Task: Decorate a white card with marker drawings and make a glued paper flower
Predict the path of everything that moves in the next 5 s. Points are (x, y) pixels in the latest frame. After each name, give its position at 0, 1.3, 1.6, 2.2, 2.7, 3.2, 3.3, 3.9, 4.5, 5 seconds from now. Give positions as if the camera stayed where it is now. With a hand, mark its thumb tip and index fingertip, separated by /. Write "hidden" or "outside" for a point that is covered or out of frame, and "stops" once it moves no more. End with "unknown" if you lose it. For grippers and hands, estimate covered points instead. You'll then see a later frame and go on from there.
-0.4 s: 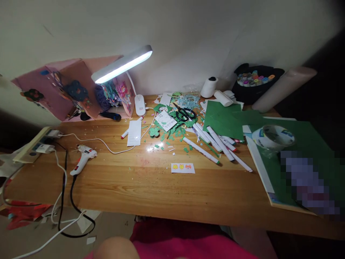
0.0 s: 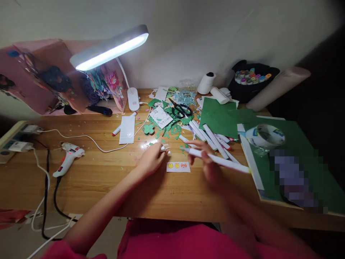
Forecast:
white marker with yellow end: (218, 160) (190, 157) (190, 156) (192, 155) (203, 148) (196, 162) (193, 171) (194, 198) (199, 131) (187, 133)
white cap of yellow marker: (163, 148) (162, 155) (162, 155) (162, 156) (162, 155) (170, 161) (171, 168) (169, 183) hidden hidden
left hand: (167, 151)/(163, 154) (169, 165)/(162, 159) (169, 165)/(163, 160) (169, 165)/(163, 160) (169, 165)/(162, 160) (171, 166)/(173, 164) (170, 170)/(173, 166) (173, 177)/(174, 177) (158, 149)/(161, 147) (162, 156)/(166, 154)
right hand: (194, 150)/(186, 145) (175, 158)/(182, 163) (175, 159)/(182, 163) (177, 157)/(184, 164) (189, 147)/(194, 157) (177, 166)/(178, 163) (173, 172)/(175, 170) (170, 188)/(175, 193) (199, 139)/(205, 136) (193, 146)/(196, 145)

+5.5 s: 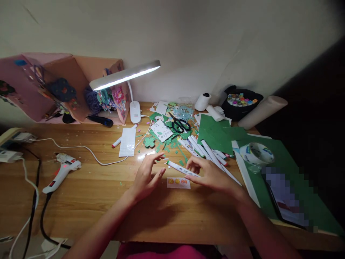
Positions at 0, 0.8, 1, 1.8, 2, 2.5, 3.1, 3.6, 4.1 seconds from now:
white marker with green end: (184, 170) (208, 194) (229, 224) (196, 175) (193, 174) (193, 176) (197, 176) (194, 176) (199, 176)
white cap of green marker: (171, 164) (180, 204) (181, 229) (188, 206) (189, 205) stops
left hand: (164, 169)/(165, 156) (187, 211)/(180, 214) (195, 238)/(177, 243) (191, 209)/(182, 197) (191, 208)/(182, 194) (193, 210)/(182, 203) (190, 209)/(182, 202) (188, 208)/(182, 203) (188, 207)/(182, 203)
right hand: (187, 177)/(189, 172) (186, 203)/(184, 196) (194, 231)/(189, 230) (172, 172)/(179, 176) (173, 173)/(181, 180) (173, 174)/(180, 181) (175, 174)/(182, 180) (174, 175)/(181, 181) (177, 174)/(184, 180)

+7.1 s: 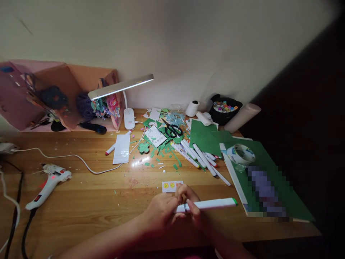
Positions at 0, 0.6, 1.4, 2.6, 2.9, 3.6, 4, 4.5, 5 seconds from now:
small white card with yellow and red drawings: (172, 186) (172, 181) (173, 175) (159, 164) (151, 156) (155, 160) (155, 160) (152, 160) (154, 163)
white cap of green marker: (180, 209) (181, 193) hidden hidden hidden hidden hidden hidden hidden
black scissors: (172, 129) (172, 129) (172, 129) (172, 126) (179, 157) (169, 184) stops
left hand: (185, 216)/(183, 207) (183, 204)/(180, 190) (170, 179)/(166, 185) (156, 163)/(156, 167) (150, 156)/(151, 161) (154, 159)/(155, 166) (155, 160)/(154, 167) (153, 158)/(153, 164) (156, 161)/(155, 166)
right hand: (186, 200)/(181, 203) (188, 186)/(187, 191) (217, 150)/(215, 146) (171, 128)/(174, 125) (174, 149)/(170, 160) (165, 174)/(160, 188) (167, 177)/(162, 190) (166, 179)/(163, 191) (169, 177)/(163, 190)

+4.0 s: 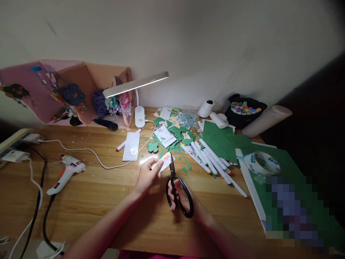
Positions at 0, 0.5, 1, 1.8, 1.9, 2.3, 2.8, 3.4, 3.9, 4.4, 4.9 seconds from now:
small white card with yellow and red drawings: (164, 161) (161, 160) (163, 163) (160, 162) (159, 162) (156, 162) (155, 162) (156, 161) (155, 156) (154, 153) (158, 156)
black scissors: (176, 189) (176, 188) (177, 187) (175, 190) (175, 190) (173, 191) (172, 192) (173, 192) (173, 193) (172, 194) (171, 196)
left hand: (164, 161)/(163, 168) (162, 159)/(161, 165) (165, 162)/(163, 167) (161, 160)/(159, 164) (159, 157)/(158, 163) (165, 161)/(164, 171) (165, 162)/(160, 173) (165, 162)/(166, 161) (161, 160)/(162, 168) (158, 158)/(157, 168) (159, 160)/(160, 168)
right hand: (176, 180)/(170, 193) (175, 183)/(171, 194) (178, 180)/(170, 192) (176, 186)/(170, 194) (176, 186)/(169, 195) (174, 189)/(169, 198) (173, 189)/(169, 197) (174, 189)/(168, 196) (175, 194)/(170, 198) (174, 196)/(169, 200) (182, 193)/(167, 201)

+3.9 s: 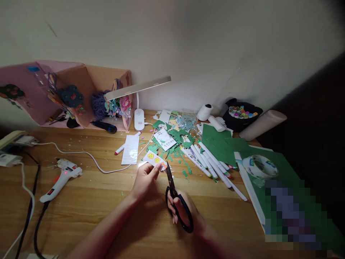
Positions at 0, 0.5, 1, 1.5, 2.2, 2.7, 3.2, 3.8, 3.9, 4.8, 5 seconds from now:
left hand: (163, 164)/(163, 172) (160, 162)/(158, 172) (161, 164)/(161, 173) (162, 164)/(163, 171) (158, 162)/(153, 174) (159, 163)/(155, 175) (159, 162)/(158, 175) (159, 162)/(155, 175) (159, 162)/(156, 175) (166, 166)/(168, 172) (165, 166)/(166, 173)
right hand: (177, 200)/(171, 204) (177, 202)/(171, 205) (184, 199)/(169, 207) (178, 196)/(169, 204) (174, 199)/(170, 210) (174, 197)/(169, 211) (177, 197)/(171, 211) (176, 197)/(170, 211) (177, 197)/(171, 211) (182, 189)/(171, 203) (180, 191)/(171, 203)

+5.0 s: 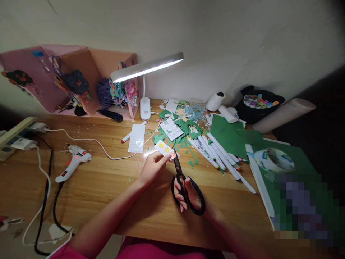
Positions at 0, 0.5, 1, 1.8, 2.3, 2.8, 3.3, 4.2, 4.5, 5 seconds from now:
left hand: (172, 154)/(172, 161) (168, 151)/(169, 159) (171, 155)/(167, 165) (171, 154)/(165, 165) (168, 153)/(161, 164) (171, 154)/(167, 164) (176, 159)/(176, 165) (172, 157)/(171, 163) (167, 153)/(162, 163) (168, 157)/(158, 165)
right hand: (187, 179)/(177, 190) (186, 182)/(177, 191) (188, 181)/(176, 192) (186, 184)/(176, 193) (184, 186)/(175, 194) (185, 185)/(176, 194) (187, 184)/(175, 192) (184, 187)/(176, 194) (184, 190)/(176, 196) (188, 188)/(173, 196)

